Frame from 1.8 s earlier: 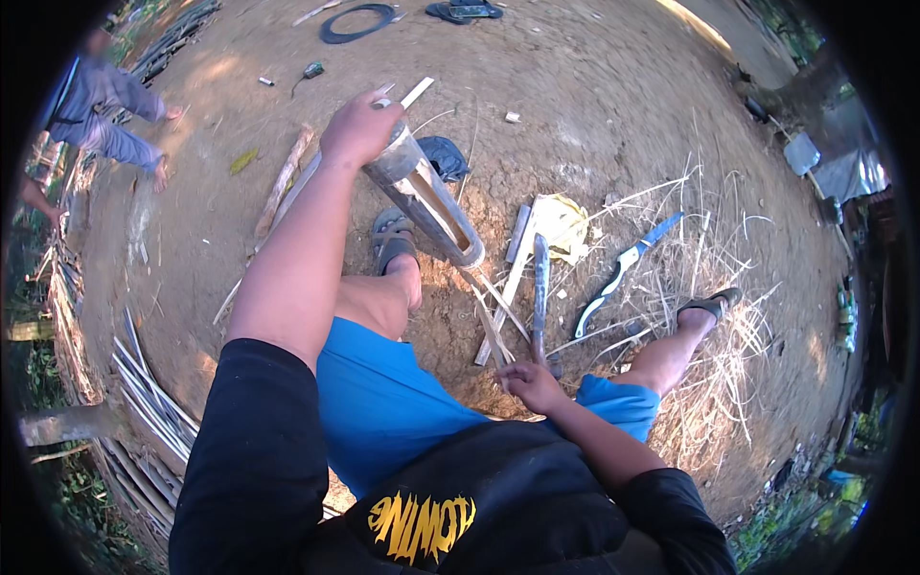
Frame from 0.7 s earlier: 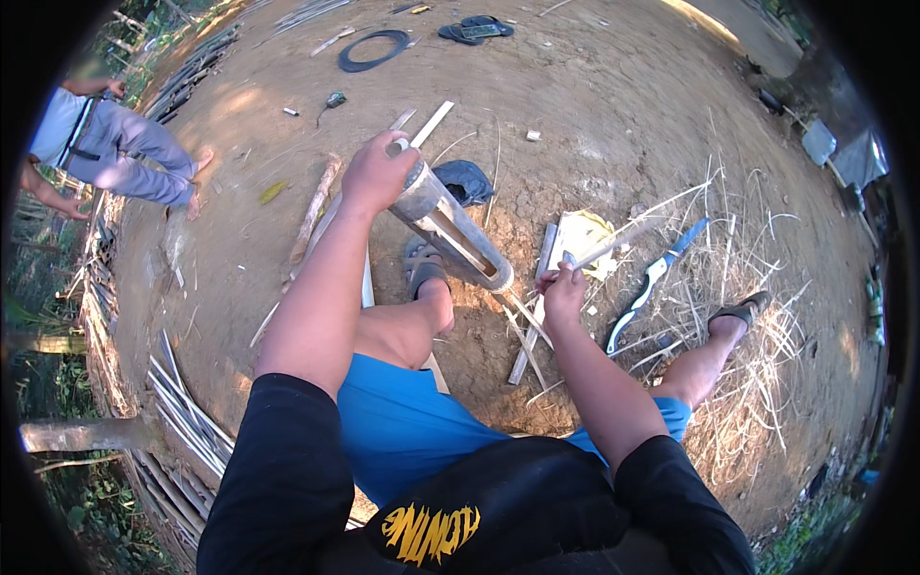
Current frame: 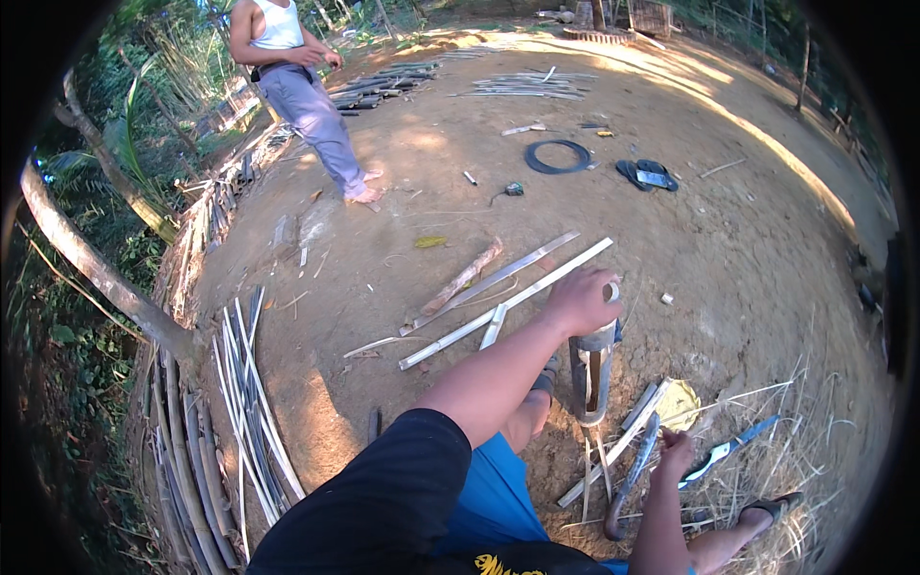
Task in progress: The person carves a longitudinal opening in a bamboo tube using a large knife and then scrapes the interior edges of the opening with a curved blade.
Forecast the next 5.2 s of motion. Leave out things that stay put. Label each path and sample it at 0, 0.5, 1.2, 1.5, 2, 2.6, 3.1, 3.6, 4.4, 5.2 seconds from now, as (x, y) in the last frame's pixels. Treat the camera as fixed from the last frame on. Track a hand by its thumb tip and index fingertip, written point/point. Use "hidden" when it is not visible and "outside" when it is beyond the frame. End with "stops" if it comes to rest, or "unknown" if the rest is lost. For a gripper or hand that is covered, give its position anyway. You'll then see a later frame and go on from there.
slotted bamboo tube: (592, 365) (587, 367) (592, 366) (592, 369) (584, 352) (578, 352) (586, 347) (599, 357) (583, 352) (591, 354)
short narrow bamboo stick: (673, 431) (709, 441) (758, 452) (615, 429) (571, 496) (551, 500) stops
long flat bamboo slat: (617, 446) (617, 446) (617, 446) (617, 446) (617, 446) (617, 446) (620, 443) (746, 424) (634, 453) (649, 452)
left hand: (616, 306)/(612, 280) (617, 310)/(614, 283) (629, 313)/(627, 283) (634, 318)/(633, 288) (586, 271)/(573, 256) (559, 277)/(557, 264) (571, 278)/(570, 264) (622, 307)/(614, 276) (592, 288)/(581, 265) (611, 290)/(599, 266)
right hand: (683, 434)/(674, 431) (698, 417)/(691, 417) (742, 444)/(733, 440) (610, 437)/(602, 445) (581, 526)/(585, 526) (606, 458)/(613, 459) (594, 459)/(604, 462) (706, 432)/(721, 426) (614, 462)/(615, 464) (639, 445)/(640, 447)

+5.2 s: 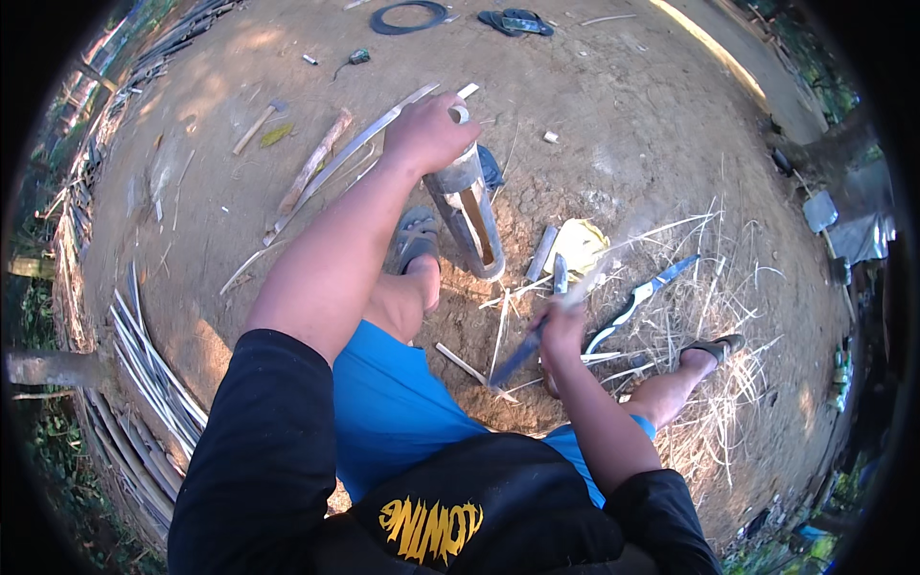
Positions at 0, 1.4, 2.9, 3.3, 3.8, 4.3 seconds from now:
slotted bamboo tube: (466, 204) (475, 197) (504, 219) (477, 235) (501, 218) (558, 234)
large knife with wooden handle: (558, 287) (558, 287) (596, 315) (601, 311) (594, 319) (630, 365)
long flat bamboo slat: (565, 305) (517, 287) stops
left hand: (474, 126)/(455, 103) (452, 145)/(437, 95) (466, 148)/(459, 118) (415, 160)/(421, 134) (487, 131)/(466, 111) (608, 178)/(580, 133)
right hand: (552, 297)/(554, 299) (539, 365)/(557, 357) (548, 360)/(557, 354) (545, 358)/(552, 348) (532, 361)/(539, 362) (569, 365)/(569, 362)

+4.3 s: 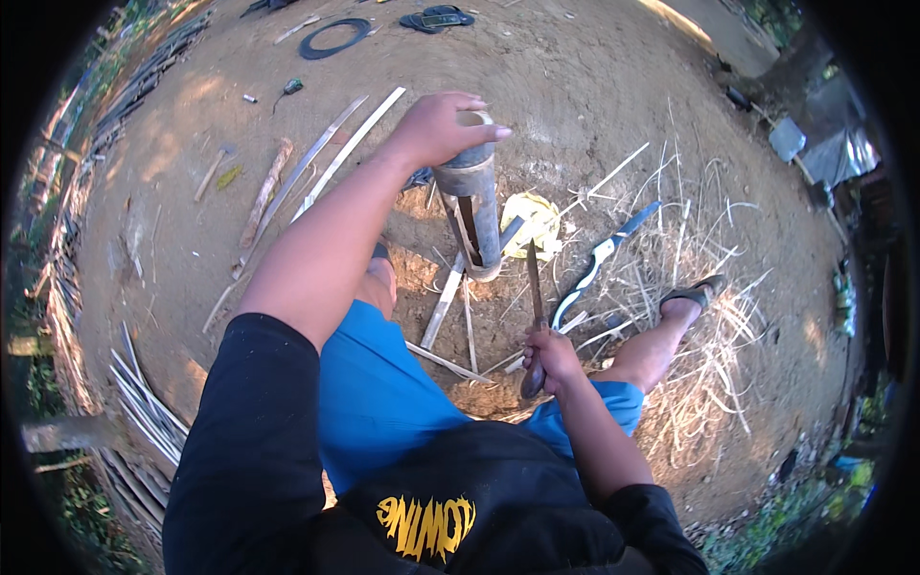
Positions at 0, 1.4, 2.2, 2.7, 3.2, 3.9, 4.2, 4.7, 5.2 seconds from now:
slotted bamboo tube: (473, 204) (466, 210) (448, 232) (441, 286) (463, 308) (461, 310) (452, 302) stops
large knife with wooden handle: (538, 310) (548, 341) (535, 318) (505, 318) (451, 321) (460, 305) (447, 302) (445, 307) (460, 305)
left hand: (505, 137)/(477, 103) (477, 112)/(443, 98) (415, 151)/(389, 169) (369, 258)/(381, 268) (397, 315)/(390, 314) (398, 314)/(393, 311) (375, 297)/(378, 301) (375, 299)/(379, 301) (391, 306)/(387, 303)
right hand: (528, 336)/(529, 333) (564, 460)/(584, 388) (527, 435)/(565, 376) (501, 398)/(517, 393) (484, 398)/(495, 388) (479, 381)/(489, 377) (472, 381)/(483, 376) (475, 386)/(486, 379) (480, 386)/(491, 382)

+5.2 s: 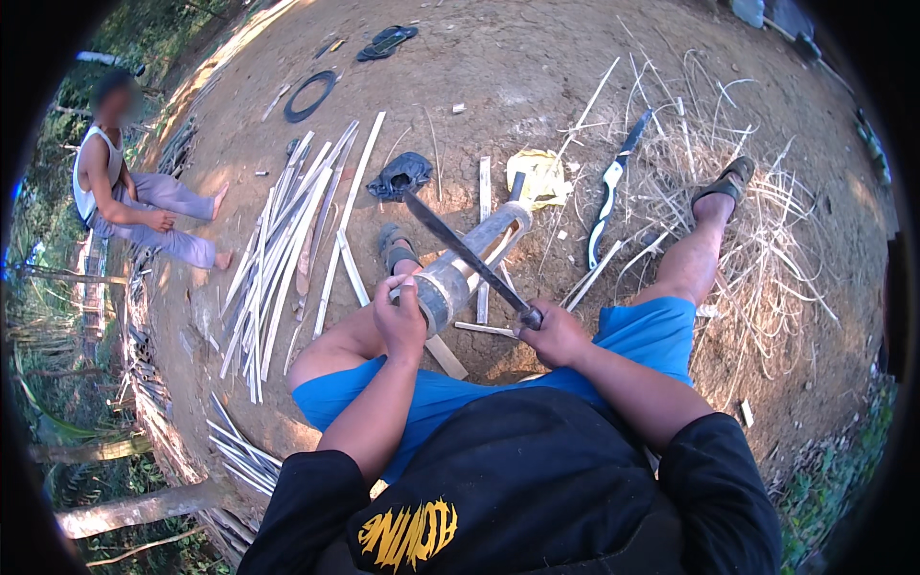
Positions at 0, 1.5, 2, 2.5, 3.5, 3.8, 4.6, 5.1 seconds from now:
slotted bamboo tube: (467, 262) (459, 258) (459, 256) (456, 244) (454, 208) (463, 204) stops
large knife with wooden handle: (477, 264) (455, 277) (464, 274) (491, 248) (580, 215) (574, 286) (523, 261) (519, 259)
left hand: (408, 280)/(408, 281) (377, 288)/(393, 287) (391, 275)/(386, 278) (463, 275)/(385, 245) (442, 147)/(436, 112) (449, 124)/(444, 109) stops
right hand: (517, 333)/(528, 326) (497, 345)/(509, 334) (502, 344)/(516, 335) (517, 330)/(528, 320) (619, 335)/(627, 274) (619, 390)/(620, 328) (570, 348)/(562, 288) (570, 349)/(561, 287)

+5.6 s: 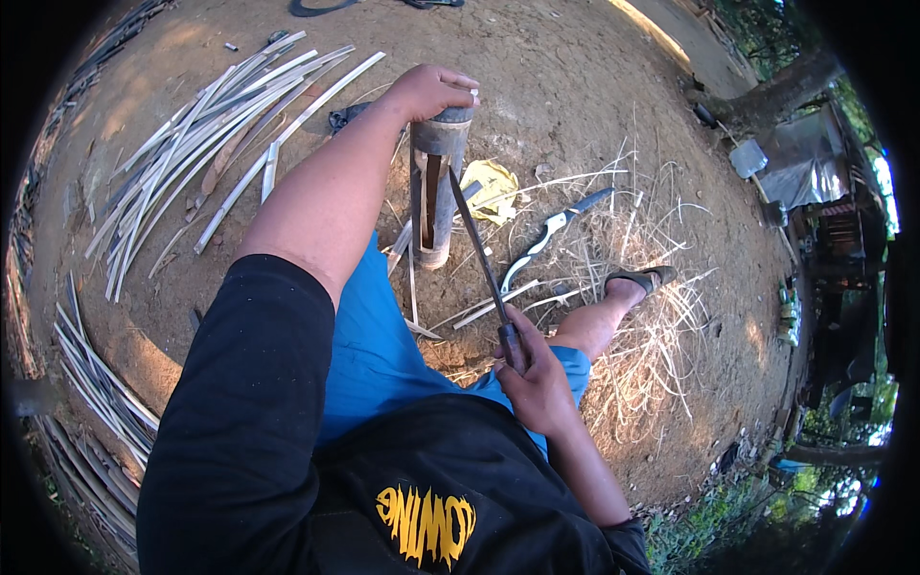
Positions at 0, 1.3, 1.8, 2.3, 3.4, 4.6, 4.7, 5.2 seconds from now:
slotted bamboo tube: (437, 184) (433, 184) (433, 183) (436, 181) (432, 179) (367, 201) (367, 206) (385, 198)
large knife with wooden handle: (487, 267) (480, 291) (474, 298) (500, 286) (491, 302) (490, 317) (489, 310) (486, 304)
left hand: (475, 104)/(474, 86) (467, 100)/(467, 87) (471, 99)/(465, 83) (478, 101)/(461, 76) (460, 89)/(429, 65) (307, 143)/(286, 153) (303, 152)/(281, 164) (325, 138)/(299, 127)
right hand: (502, 366)/(512, 310) (497, 372)/(502, 323) (492, 375)/(498, 327) (515, 380)/(525, 323) (509, 388)/(517, 331) (495, 364)/(495, 332) (491, 358)/(492, 325) (491, 360)/(491, 324)

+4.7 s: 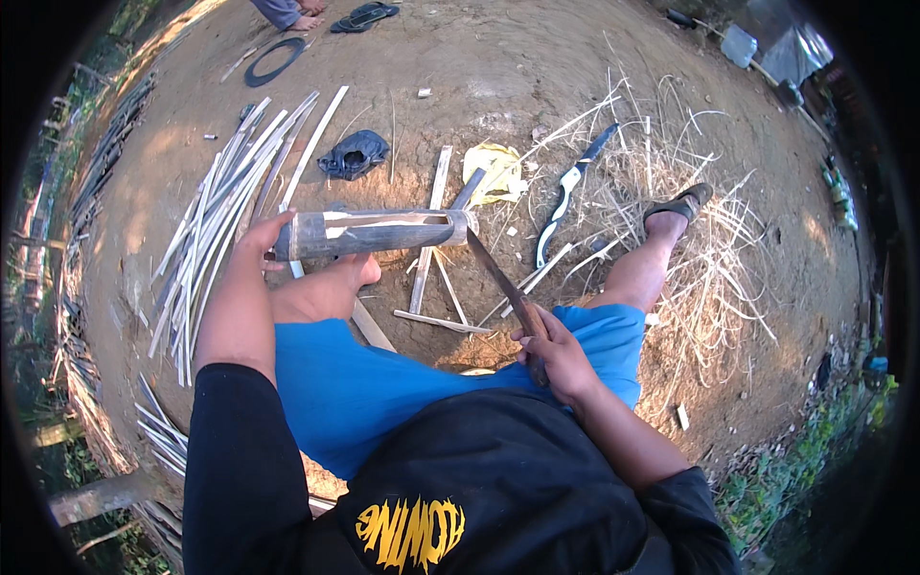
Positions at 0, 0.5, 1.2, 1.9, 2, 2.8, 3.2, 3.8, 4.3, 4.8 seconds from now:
slotted bamboo tube: (377, 231) (388, 218) (390, 214) (391, 215) (390, 215) (388, 213) (395, 212) (394, 205) stops
large knife with wooden handle: (510, 292) (505, 287) (516, 290) (523, 296) (522, 294) (527, 291) (535, 285) (528, 273) (522, 276) (521, 277)
left hand: (297, 209)/(287, 224) (308, 189)/(287, 188) (314, 181)/(303, 155) (313, 180)/(299, 158) (312, 180)/(299, 158) (313, 177)/(298, 157) (328, 173)/(311, 158) (328, 167)/(308, 150) (327, 167)/(308, 152) (334, 160)/(315, 144)
right hand: (523, 340)/(520, 305) (524, 342)/(519, 306) (538, 339)/(530, 308) (547, 330)/(535, 307) (548, 329)/(535, 306) (559, 322)/(543, 300) (572, 313)/(555, 293) (561, 309)/(549, 285) (553, 323)/(543, 292) (550, 328)/(540, 298)

